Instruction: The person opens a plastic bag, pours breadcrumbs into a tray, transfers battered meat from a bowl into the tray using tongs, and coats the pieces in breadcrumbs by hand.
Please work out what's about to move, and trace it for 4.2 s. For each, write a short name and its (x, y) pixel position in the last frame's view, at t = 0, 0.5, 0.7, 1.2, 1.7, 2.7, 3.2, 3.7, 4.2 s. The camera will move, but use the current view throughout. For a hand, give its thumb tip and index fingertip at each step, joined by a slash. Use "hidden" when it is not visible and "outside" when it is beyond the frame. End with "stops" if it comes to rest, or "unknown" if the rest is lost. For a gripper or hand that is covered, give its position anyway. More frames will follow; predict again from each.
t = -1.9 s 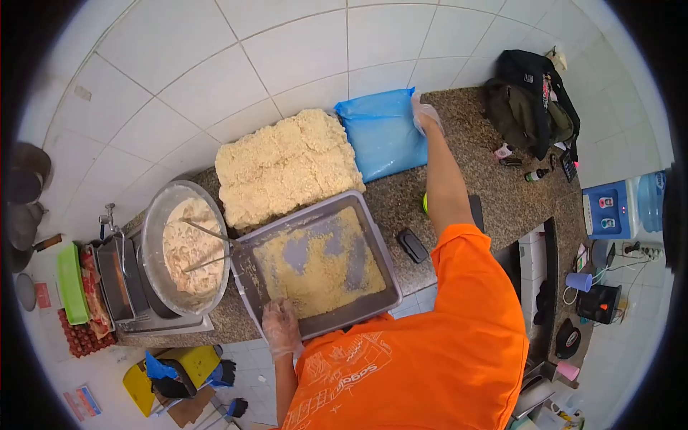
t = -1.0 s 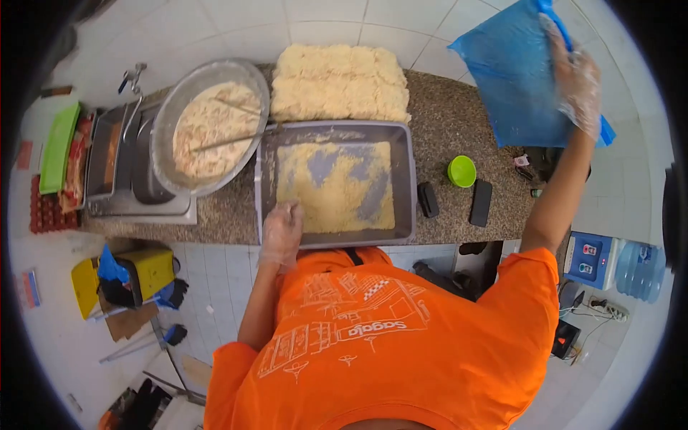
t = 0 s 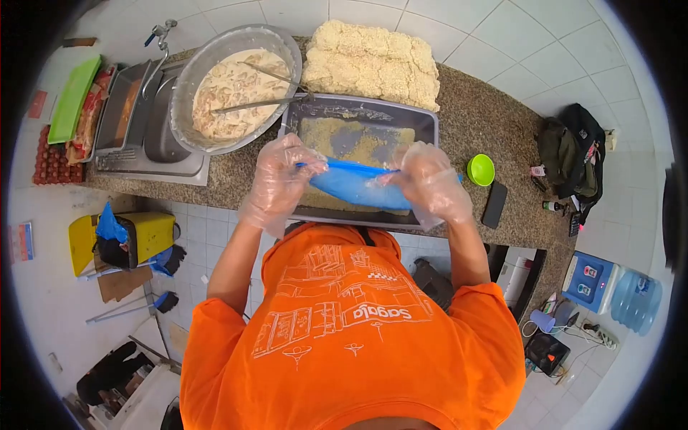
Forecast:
blue plastic bag: (360, 185) (369, 181) (368, 177) (353, 161) (358, 182) (359, 180) (368, 175) (392, 177) (426, 152)
left hand: (317, 162)/(319, 161) (357, 163)/(348, 164) (356, 167)/(348, 175) (356, 168)/(354, 167) (345, 187)/(356, 163) (383, 212)/(371, 209) (360, 214)/(349, 206) (368, 187)/(361, 185) (412, 147)/(398, 147)
right hand: (390, 183)/(395, 170) (372, 189)/(367, 175) (374, 201)/(366, 188) (366, 208)/(352, 189) (361, 209)/(348, 196) (383, 214)/(388, 194) (406, 208)/(400, 195) (432, 224)/(421, 162) (407, 200)/(405, 153)

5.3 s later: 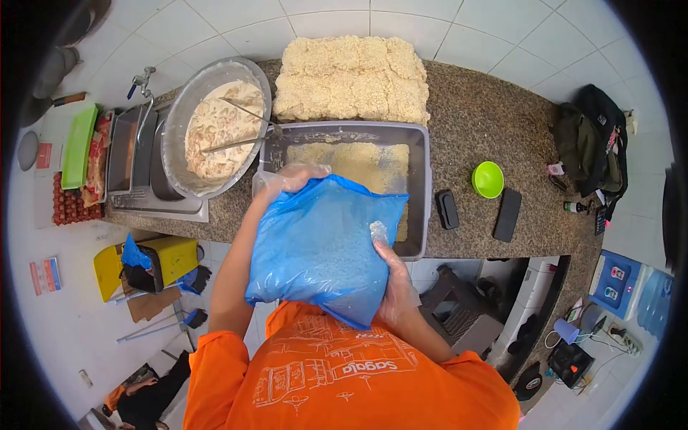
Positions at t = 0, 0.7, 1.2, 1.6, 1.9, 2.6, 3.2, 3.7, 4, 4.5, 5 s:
blue plastic bag: (320, 247) (313, 249) (323, 242) (332, 233) (333, 244) (341, 202) (328, 197) (307, 203) (289, 202) (258, 176) (262, 209)
left hand: (324, 164)/(325, 171) (298, 177)/(315, 176) (309, 185)/(319, 173) (287, 199)/(317, 200) (280, 232)/(305, 223) (316, 239)/(282, 191) (291, 254)/(271, 191) (273, 262)/(253, 199) (257, 261)/(242, 203) (226, 251)/(206, 198) (236, 278)/(216, 218)
right hand: (377, 237)/(357, 235) (358, 233)/(333, 239) (371, 219)/(339, 223) (373, 208)/(355, 202) (388, 222)/(384, 211) (414, 210)/(410, 197) (409, 208)/(412, 195) (380, 211)/(384, 194) (354, 205)/(361, 185) (346, 166)/(350, 159) (322, 212)/(331, 189)

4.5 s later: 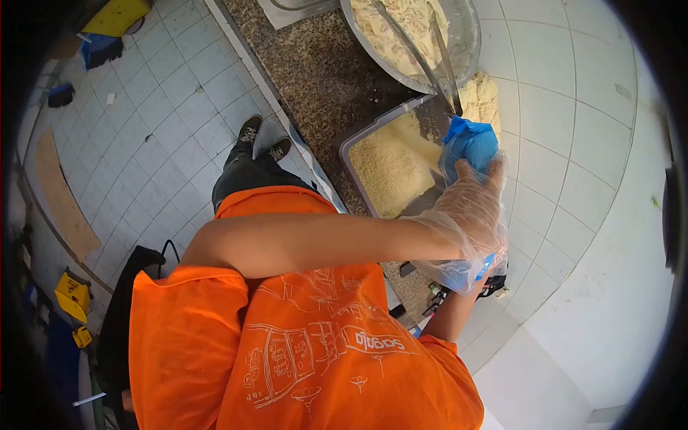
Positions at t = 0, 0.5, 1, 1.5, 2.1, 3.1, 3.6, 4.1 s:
blue plastic bag: (471, 159) (466, 188) (478, 212) (482, 215) (443, 200) (457, 223) (466, 236) (465, 223)
left hand: (489, 223)/(492, 154) (486, 250)/(492, 186) (486, 265)/(497, 207) (471, 270)/(493, 247) (441, 224)/(456, 207) (478, 198)/(485, 201) (504, 217)/(515, 220) (530, 246)/(539, 255)
right hand: (495, 224)/(482, 209) (498, 246)/(486, 224) (497, 265)/(490, 243) (473, 245)/(465, 224) (449, 214)/(457, 198) (485, 252)/(490, 252) (490, 265)/(492, 264) (474, 265)/(497, 240)

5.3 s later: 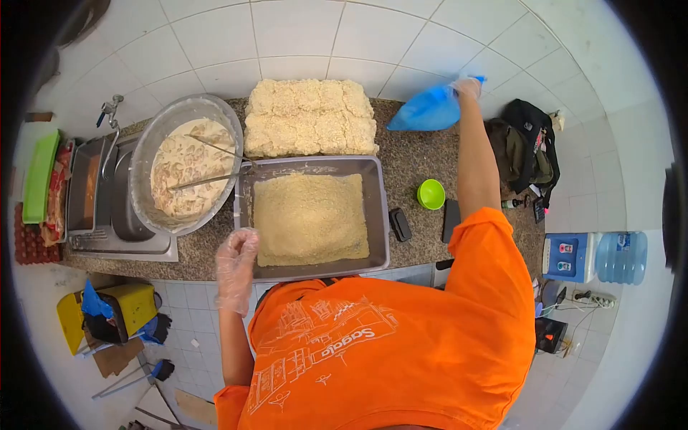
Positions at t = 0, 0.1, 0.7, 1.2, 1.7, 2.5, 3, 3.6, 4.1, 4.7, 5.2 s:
blue plastic bag: (432, 109) (417, 100) stops
metal tongs: (214, 164) (214, 164) (214, 164) (214, 164) (214, 164) (181, 175) (172, 177) (199, 176) (320, 212) (201, 162) (221, 159)
battered meat piece: hidden hidden hidden hidden hidden hidden hidden (178, 164) (289, 219) (266, 230) (266, 230)
battered meat piece: hidden hidden hidden hidden hidden hidden hidden hidden hidden (200, 156) (213, 142)
left hand: (256, 236)/(257, 237) (266, 238)/(267, 240) (276, 246)/(272, 243) (269, 249)/(264, 247) (271, 254)/(268, 254) (272, 267)/(272, 265) (279, 269)/(274, 266) (273, 267)/(272, 263) (265, 264)/(264, 264) stops
right hand: (456, 75)/(458, 80) (436, 68)/(445, 70) (281, 219)/(281, 200) (296, 238)/(289, 215) (308, 217)/(312, 211) (175, 184)/(180, 172) (165, 181)/(171, 177) (200, 197)/(210, 196) (330, 234)/(346, 219) (203, 165)/(206, 164) (231, 183)/(238, 186)

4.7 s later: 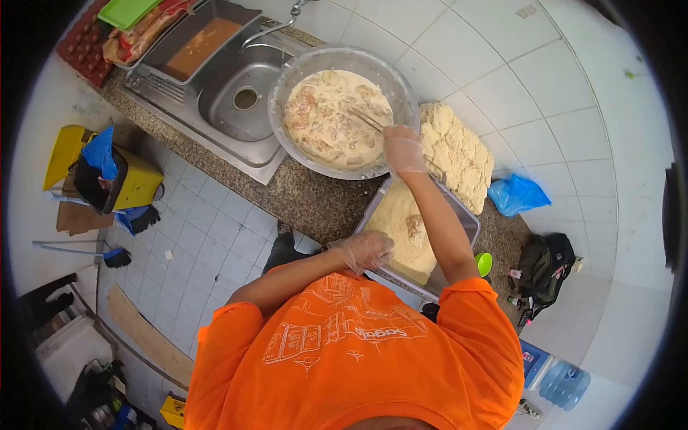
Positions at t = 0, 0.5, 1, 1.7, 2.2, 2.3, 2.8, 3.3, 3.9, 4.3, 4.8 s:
metal tongs: (382, 129) (419, 149) (452, 225) (394, 114) (429, 143) (447, 164) (458, 187) (390, 117) (448, 194) (475, 228) (365, 147)
battered meat piece: (356, 114) (385, 116) (412, 227) (412, 227) (412, 227) (412, 227) hidden hidden hidden hidden hidden
battered meat piece: hidden hidden hidden (371, 96) (396, 105) (412, 121) (409, 221) (409, 221) (409, 221) hidden hidden
battered meat piece: hidden hidden hidden hidden hidden hidden hidden (364, 99) (416, 152) (413, 221) hidden
right hand: (394, 137)/(394, 137) (434, 181)/(433, 185) (464, 250)/(474, 246) (398, 110)/(402, 112) (439, 174)/(438, 177) (456, 201)/(453, 200) (463, 218)/(472, 211) (396, 120)/(399, 119) (456, 226)/(455, 228) (475, 247)/(482, 244) (378, 151)/(378, 151)

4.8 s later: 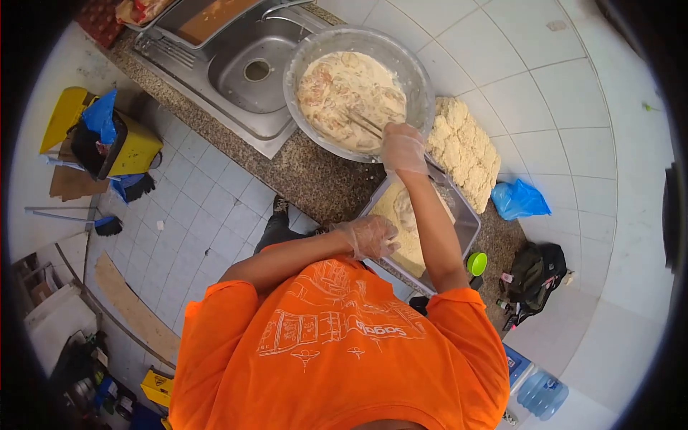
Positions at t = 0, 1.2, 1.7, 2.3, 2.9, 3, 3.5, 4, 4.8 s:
metal tongs: (378, 131) (446, 176) (384, 132) (462, 241) (373, 124) (367, 117) (441, 177) (465, 197) (413, 123)
battered meat piece: (353, 116) (410, 207) (410, 207) hidden hidden hidden hidden hidden hidden
battered meat piece: hidden hidden (351, 106) (422, 213) hidden hidden hidden hidden hidden
battered meat piece: hidden hidden hidden hidden (339, 107) (329, 102) (411, 125) (415, 205) (415, 205)
right hand: (393, 136)/(393, 137) (450, 198)/(461, 193) (403, 145)/(404, 145) (463, 263)/(467, 259) (384, 129)/(383, 129) (386, 132)/(386, 130) (450, 214)/(450, 210) (466, 222)/(476, 220) (422, 154)/(422, 161)

